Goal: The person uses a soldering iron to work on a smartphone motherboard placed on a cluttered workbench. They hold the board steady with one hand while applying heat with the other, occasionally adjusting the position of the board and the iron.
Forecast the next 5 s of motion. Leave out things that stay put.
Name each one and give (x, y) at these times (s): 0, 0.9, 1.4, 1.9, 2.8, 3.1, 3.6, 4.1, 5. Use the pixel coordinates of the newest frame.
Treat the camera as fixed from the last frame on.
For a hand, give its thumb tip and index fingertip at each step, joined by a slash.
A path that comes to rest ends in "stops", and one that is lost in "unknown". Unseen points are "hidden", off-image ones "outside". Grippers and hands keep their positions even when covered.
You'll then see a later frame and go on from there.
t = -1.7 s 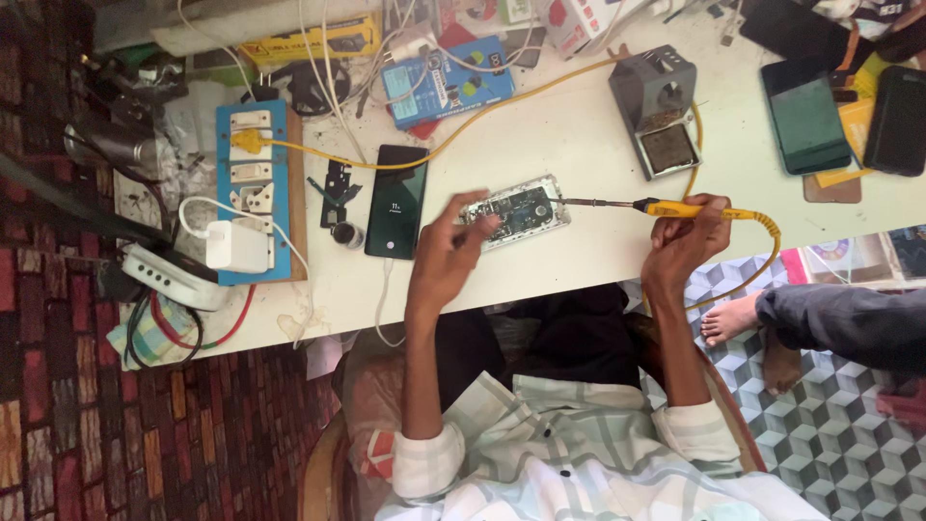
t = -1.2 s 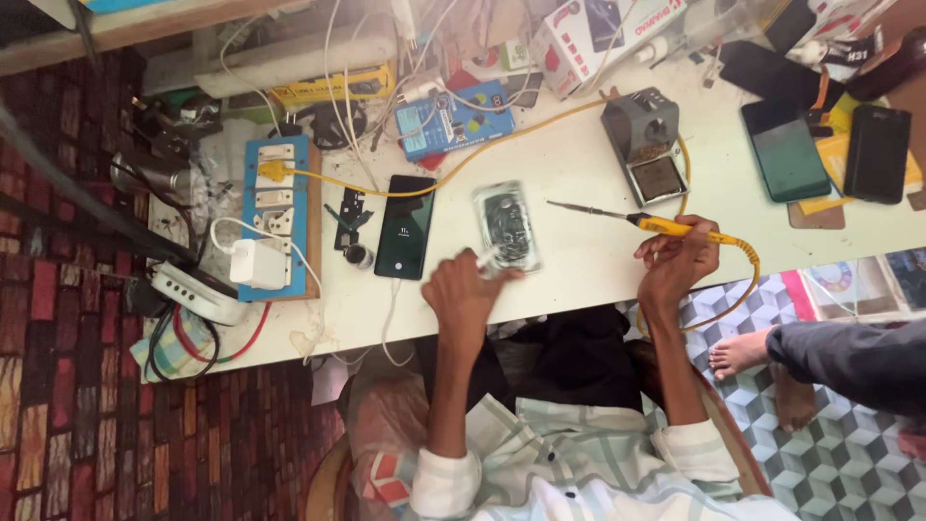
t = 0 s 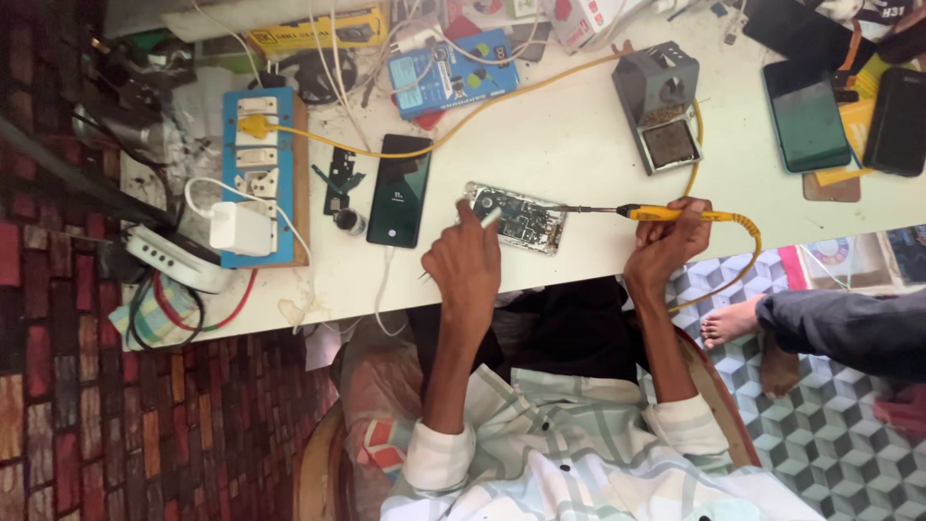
yellow soldering iron: (654, 213) (726, 208) (734, 199) (661, 205) (652, 210) (651, 214) (647, 210) (647, 214) (657, 206)
opened phone with exposed motherboard: (515, 219) (519, 203) (521, 199) (521, 199) (521, 199) (524, 193) (520, 192) (519, 195) (520, 202)
metal tweezers: (488, 220) (507, 212) (444, 186) (456, 185) (479, 166) (491, 163) (481, 186) (476, 192) (470, 199)
left hand: (494, 222)/(463, 202) (529, 223)/(468, 167) (436, 164)/(432, 135) (431, 164)/(455, 167) (459, 148)/(477, 145) (476, 149)/(508, 144) (472, 177)/(483, 159) (485, 188)/(487, 172) (486, 199)/(489, 190)
right hand: (706, 209)/(675, 214) (768, 192)/(747, 211) (777, 220)/(741, 203) (692, 192)/(666, 199) (672, 200)/(658, 204) (670, 203)/(655, 208) (667, 201)/(652, 207) (669, 202)/(653, 206) (680, 193)/(665, 202)

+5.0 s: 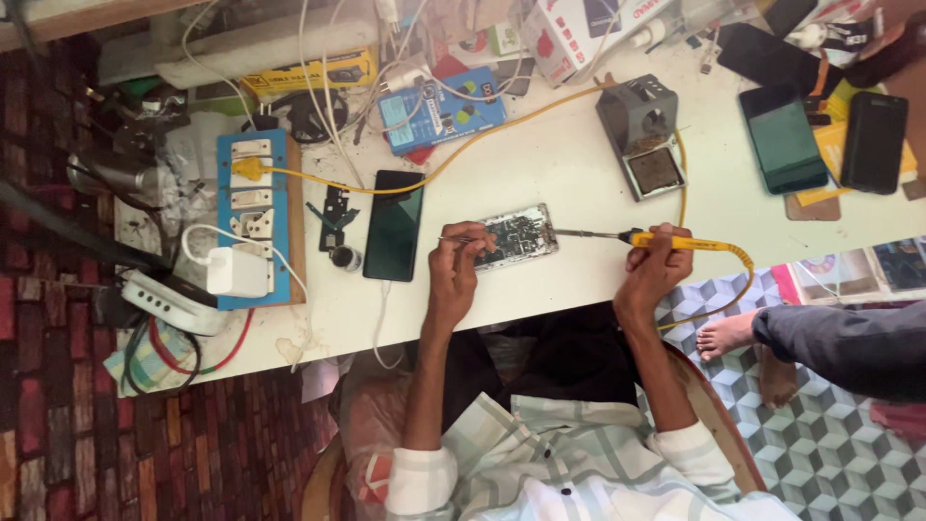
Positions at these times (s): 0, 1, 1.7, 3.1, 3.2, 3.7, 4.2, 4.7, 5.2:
right hand: (669, 225)/(654, 235) (650, 225)/(636, 237) (649, 225)/(635, 235) (650, 223)/(634, 234) (649, 222)/(635, 231) (648, 224)/(633, 233) (650, 223)/(635, 235) (658, 223)/(642, 234) (650, 227)/(641, 235)

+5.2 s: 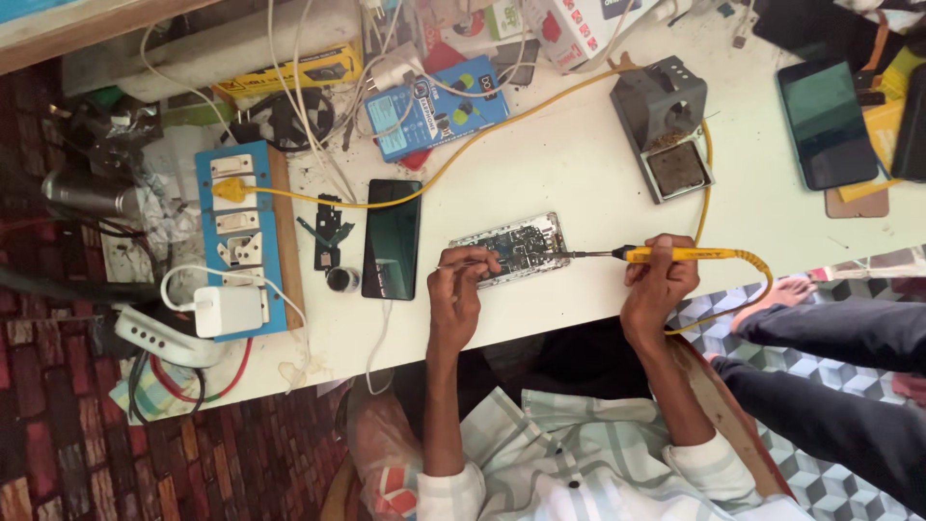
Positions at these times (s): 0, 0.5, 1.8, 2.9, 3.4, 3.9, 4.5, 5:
right hand: (663, 239)/(653, 247) (659, 241)/(648, 250) (663, 239)/(648, 248) (663, 237)/(647, 248) (665, 241)/(650, 251) (652, 248)/(641, 254) (681, 264)/(665, 266) (670, 253)/(656, 263)

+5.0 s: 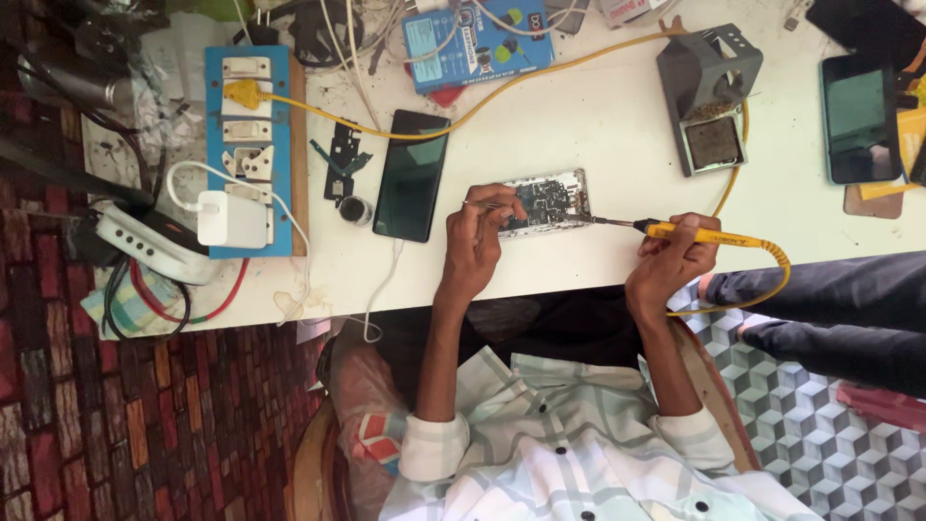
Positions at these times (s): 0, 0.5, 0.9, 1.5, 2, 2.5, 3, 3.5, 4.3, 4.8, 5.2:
yellow soldering iron: (666, 230) (664, 219) (664, 217) (665, 221) (666, 223) (664, 231) (660, 237) (717, 219) (708, 211) (677, 218) (665, 217)
right hand: (696, 216)/(678, 226) (696, 206)/(672, 214) (698, 203)/(673, 211) (701, 207)/(677, 216) (697, 209)/(678, 219) (695, 218)/(677, 227) (686, 230)/(673, 236) (737, 215)/(725, 219) (722, 201)/(704, 203) (692, 203)/(678, 213) (674, 204)/(663, 211)

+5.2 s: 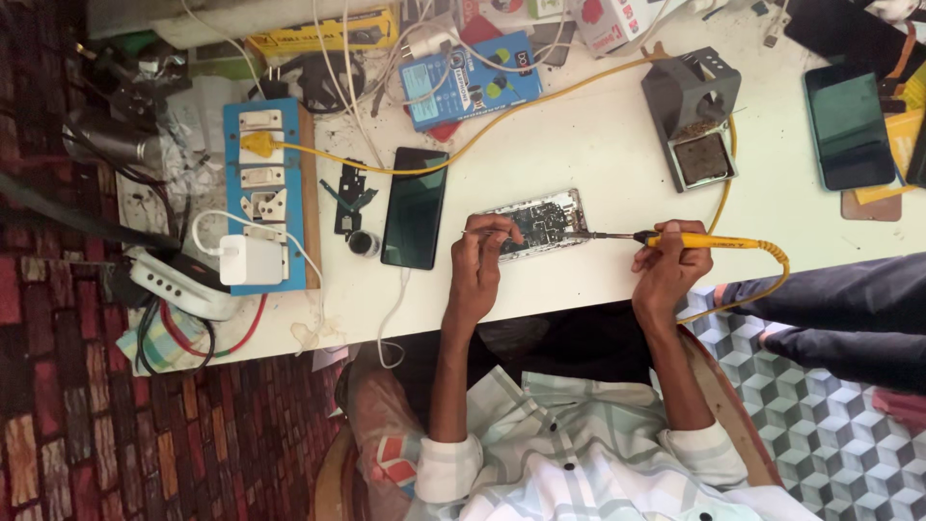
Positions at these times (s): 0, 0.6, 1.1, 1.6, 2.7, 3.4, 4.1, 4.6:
metal tweezers: (485, 232) (482, 233) (479, 233) (482, 222) (505, 153) stops
black smartphone with white charging cable: (415, 207) (415, 207) (415, 207) (415, 207) (415, 207) (416, 204) (411, 230) (404, 229)
small round jar: (363, 243) (363, 243) (363, 243) (363, 243) (363, 243) (353, 262) (343, 280) (341, 280)
left hand: (502, 232)/(509, 226) (501, 232)/(508, 226) (499, 233)/(506, 227) (499, 224)/(509, 220) (440, 193)/(413, 170) (441, 209)/(398, 208) (441, 237)/(385, 228) (433, 236)/(385, 217)

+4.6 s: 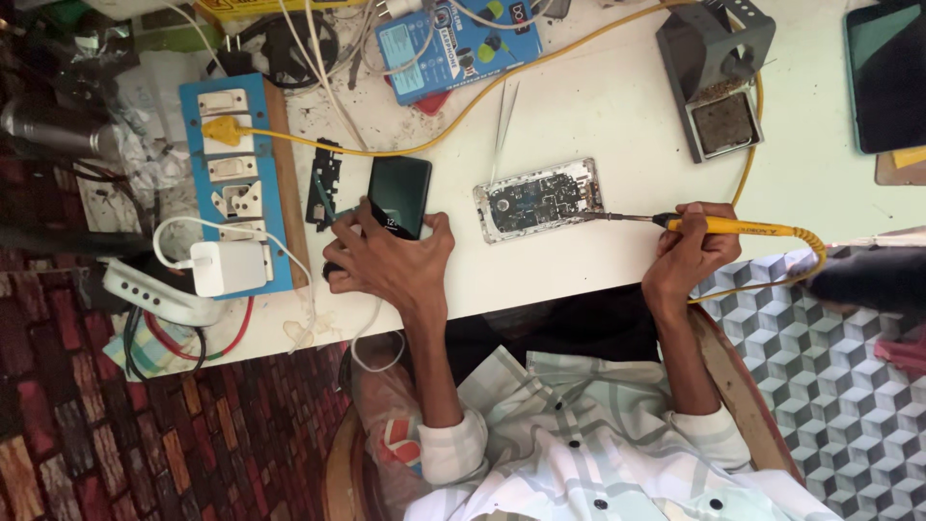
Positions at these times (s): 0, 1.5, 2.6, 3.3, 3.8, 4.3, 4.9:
metal tweezers: (503, 124) (503, 124) (503, 124) (503, 124) (497, 140) (464, 201) (490, 207)
left hand: (427, 223)/(374, 205) (425, 218)/(364, 211) (421, 223)/(369, 218) (487, 213)/(454, 193) (480, 191)/(478, 184) (435, 201)/(439, 198) (506, 214)/(519, 211)

